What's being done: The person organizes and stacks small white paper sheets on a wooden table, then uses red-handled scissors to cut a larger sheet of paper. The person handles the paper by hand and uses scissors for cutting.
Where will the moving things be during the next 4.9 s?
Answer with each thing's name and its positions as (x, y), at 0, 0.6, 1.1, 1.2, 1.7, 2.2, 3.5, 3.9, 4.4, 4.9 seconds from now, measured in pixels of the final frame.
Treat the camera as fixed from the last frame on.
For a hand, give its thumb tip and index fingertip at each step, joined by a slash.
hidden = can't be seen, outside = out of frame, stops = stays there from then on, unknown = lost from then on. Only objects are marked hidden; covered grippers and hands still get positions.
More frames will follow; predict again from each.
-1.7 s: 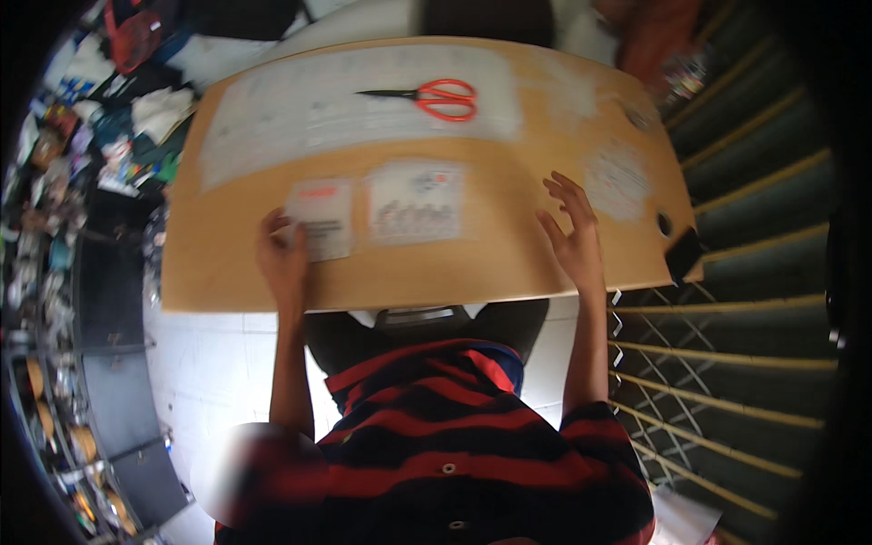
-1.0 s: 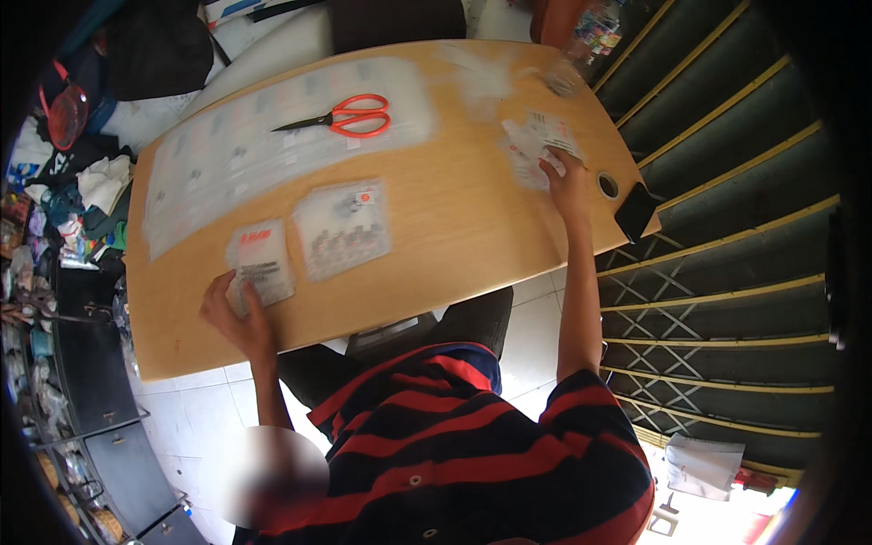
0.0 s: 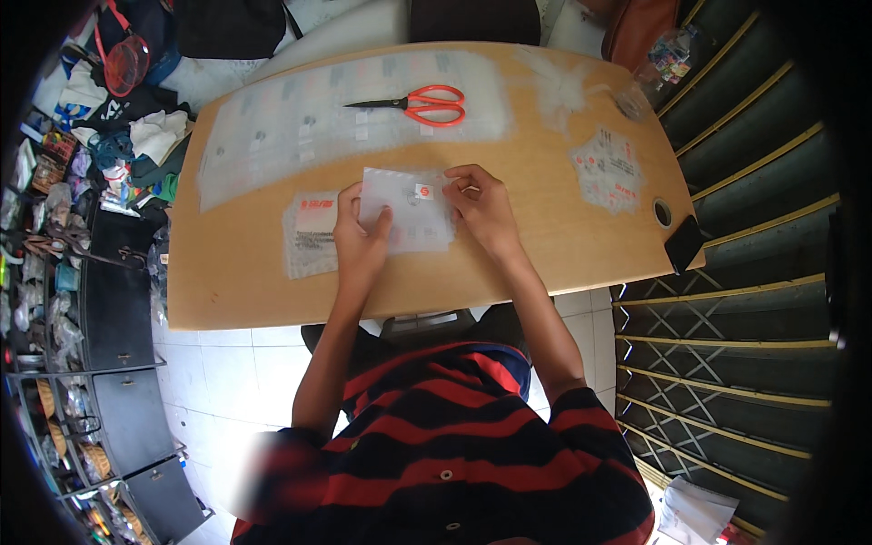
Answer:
small white sheet with red heading: hidden (608, 174) (514, 208) (450, 274) (315, 227) stops
translucent sheet with red dot: hidden hidden hidden hidden hidden (603, 168) (397, 231) (407, 207) stops
small white sheet with red heading: hidden hidden hidden hidden hidden hidden hidden hidden (608, 175) (455, 259)
left hand: (388, 209)/(371, 186) (407, 276)/(399, 250) (412, 265)/(412, 246) (414, 260)/(424, 247) (305, 237)/(296, 232) (296, 239)/(273, 229) (392, 241)/(382, 235) (378, 230)/(365, 216) (381, 245)/(377, 235) (415, 251)/(432, 254)
right hand: (446, 192)/(447, 180) (602, 180)/(620, 177) (542, 222)/(534, 200) (493, 265)/(472, 247) (566, 187)/(572, 165) (597, 178)/(612, 158) (439, 223)/(436, 234) (452, 182)/(469, 185) (604, 195)/(618, 189) (497, 254)/(481, 231)

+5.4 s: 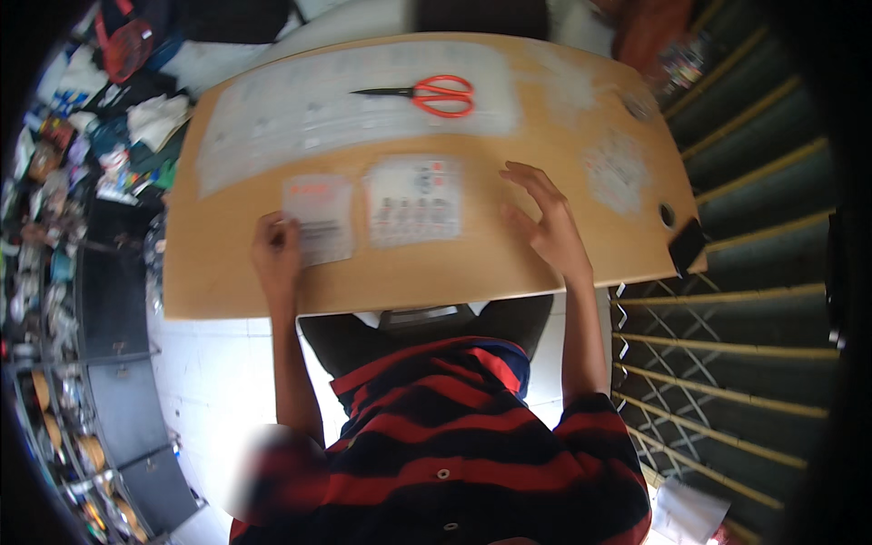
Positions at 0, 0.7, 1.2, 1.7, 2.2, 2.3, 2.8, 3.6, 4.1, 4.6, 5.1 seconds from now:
translucent sheet with red dot: hidden (597, 169) (435, 320) (414, 209) (415, 196) (415, 196) (415, 196) (415, 196) (415, 196) hidden hidden
small white sheet with red heading: hidden hidden hidden hidden hidden hidden (602, 170) (309, 210) (315, 221) stops
translucent sheet with red dot: hidden hidden hidden hidden hidden hidden hidden hidden (608, 161) (440, 204) (414, 197)
left hand: (293, 224)/(286, 217) (339, 242)/(329, 223) (428, 297)/(445, 265) (395, 225)/(386, 223) (354, 221)/(342, 227) (334, 219)/(327, 226) (376, 244)/(372, 237) (296, 229)/(290, 230) (290, 242)/(270, 232) (414, 221)/(412, 201) (368, 203)/(349, 184)
right hand: (507, 210)/(508, 175) (595, 179)/(603, 163) (468, 307)/(436, 292) (446, 191)/(448, 195) (531, 149)/(551, 135) (583, 158)/(607, 152) (592, 188)/(597, 168) (605, 168)/(631, 166) (601, 176)/(624, 154) (482, 214)/(458, 172) (507, 178)/(516, 144)

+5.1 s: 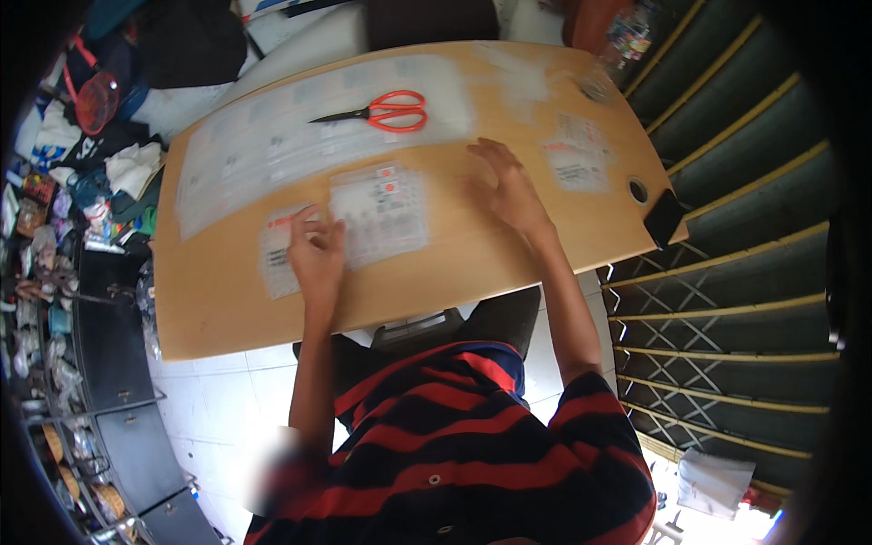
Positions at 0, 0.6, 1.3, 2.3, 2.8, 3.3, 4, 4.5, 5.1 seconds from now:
small white sheet with red heading: hidden (570, 153) (283, 235) (287, 252) (287, 252) (287, 252) (287, 252) hidden hidden
translucent sheet with red dot: hidden hidden hidden (569, 147) (414, 206) (372, 203) (379, 214) stops
small white sheet with red heading: hidden hidden hidden hidden (522, 174) (522, 173) (479, 194) (280, 235) (292, 250)
left hand: (338, 226)/(318, 210) (361, 249)/(353, 234) (273, 244)/(270, 234) (267, 267)/(253, 256) (415, 218)/(411, 203) (347, 209)/(342, 186) (429, 236)/(421, 216) (267, 237)/(261, 233) (256, 248)/(237, 239)
right hand: (469, 182)/(474, 148) (553, 164)/(570, 148) (561, 168)/(582, 155) (561, 169)/(577, 155) (435, 239)/(448, 208) (527, 192)/(540, 167) (480, 222)/(498, 190) (524, 189)/(536, 171) (570, 148)/(573, 124)

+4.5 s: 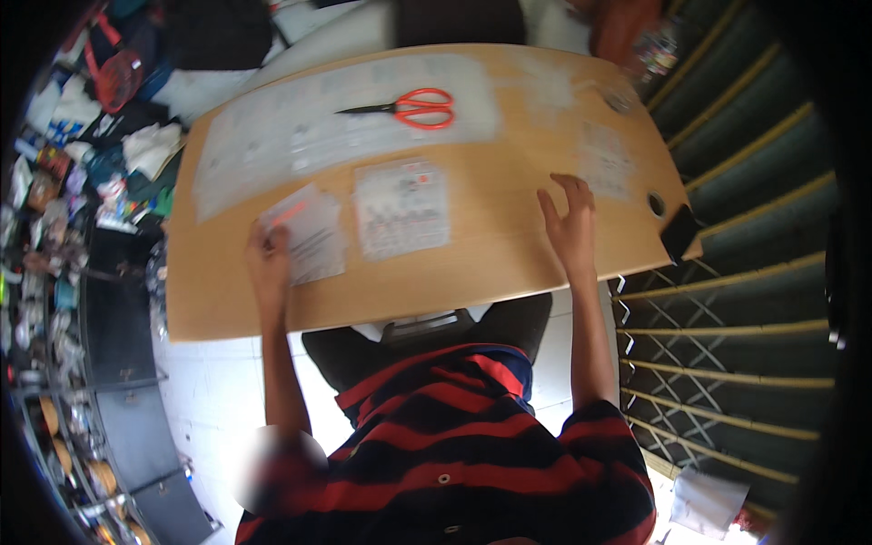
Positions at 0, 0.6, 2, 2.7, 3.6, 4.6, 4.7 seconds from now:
small white sheet with red heading: (297, 226) (308, 241) hidden hidden hidden hidden hidden
small white sheet with red heading: hidden (589, 143) (302, 239) stops
translucent sheet with red dot: hidden hidden hidden (596, 156) (401, 213) hidden hidden
translucent sheet with red dot: hidden hidden hidden hidden (600, 161) (405, 200) (399, 207)
left hand: (283, 227)/(277, 223) (272, 237)/(252, 228) (289, 259)/(263, 249) (278, 265)/(259, 254) (297, 262)/(288, 249) stops
right hand: (543, 193)/(555, 175) (588, 155)/(592, 132) (568, 195)/(585, 175) (589, 175)/(611, 165) (547, 155)/(561, 149) (418, 211)/(439, 185) (408, 220)/(434, 193)

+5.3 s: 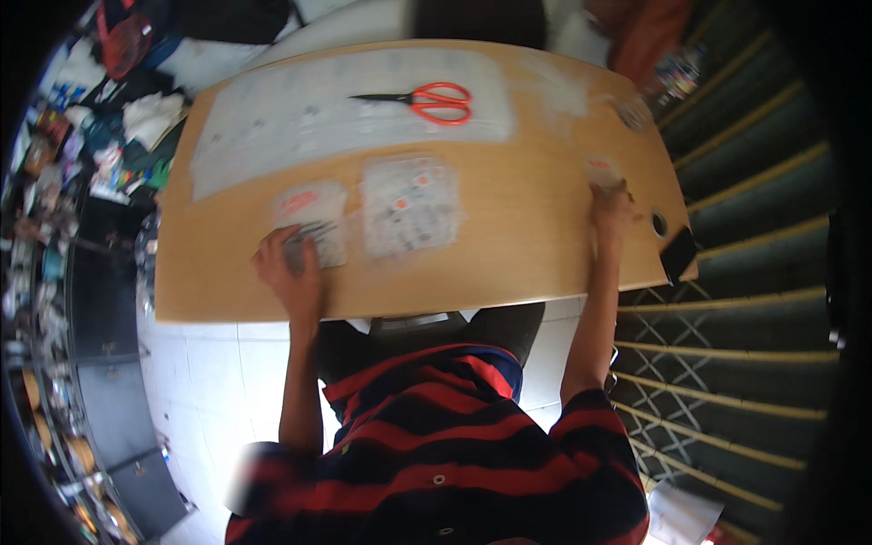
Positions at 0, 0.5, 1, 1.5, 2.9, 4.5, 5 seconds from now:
stack of small white sheets with red heading: (312, 223) (312, 223) (312, 223) (318, 227) (307, 237) (289, 256) (284, 251)
small white sheet with red heading: (604, 177) (596, 168) (317, 223) hidden hidden hidden hidden
left hand: (306, 242)/(296, 228) (302, 243)/(290, 232) (280, 221)/(265, 215) (327, 226)/(282, 192) (317, 245)/(312, 209) (305, 264)/(274, 236) (295, 258)/(266, 234)
right hand: (593, 186)/(620, 180) (591, 188)/(621, 178) (340, 230)/(356, 199) (363, 257)/(377, 204) (354, 250)/(364, 208) (312, 265)/(306, 238) (306, 257)/(308, 232)

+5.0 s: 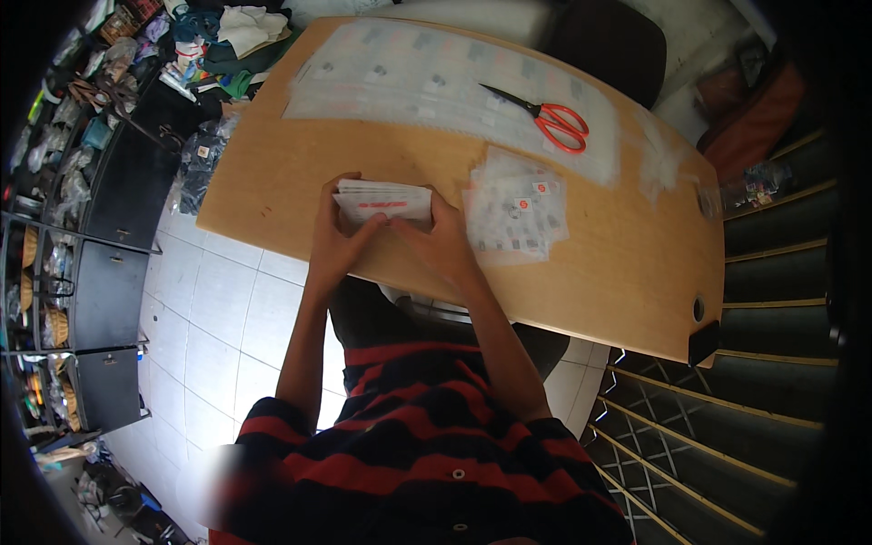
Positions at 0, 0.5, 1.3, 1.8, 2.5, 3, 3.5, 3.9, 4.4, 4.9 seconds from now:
stack of small white sheets with red heading: (383, 203) (382, 203) (332, 175) (310, 180) stops
stack of translucent sheets with red dot: (516, 206) (516, 206) (516, 206) (516, 206) (509, 204) (513, 198) (521, 190) (525, 178) (512, 190) (510, 189)
left hand: (383, 214)/(360, 178) (383, 220)/(374, 207) (334, 202)/(324, 186) (294, 184)/(267, 163) (486, 213)/(459, 187) (487, 210)/(462, 179) (488, 202)/(469, 169) (482, 184)/(472, 167) (485, 195)/(475, 173) (492, 198)/(481, 176)
right hand: (394, 216)/(403, 193) (400, 219)/(403, 202) (426, 218)/(435, 187) (557, 224)/(564, 212) (514, 193)/(543, 193) (516, 186)/(534, 193) (525, 192)/(527, 181) (524, 193)/(530, 180) (514, 196)/(528, 177) (505, 197)/(520, 178)

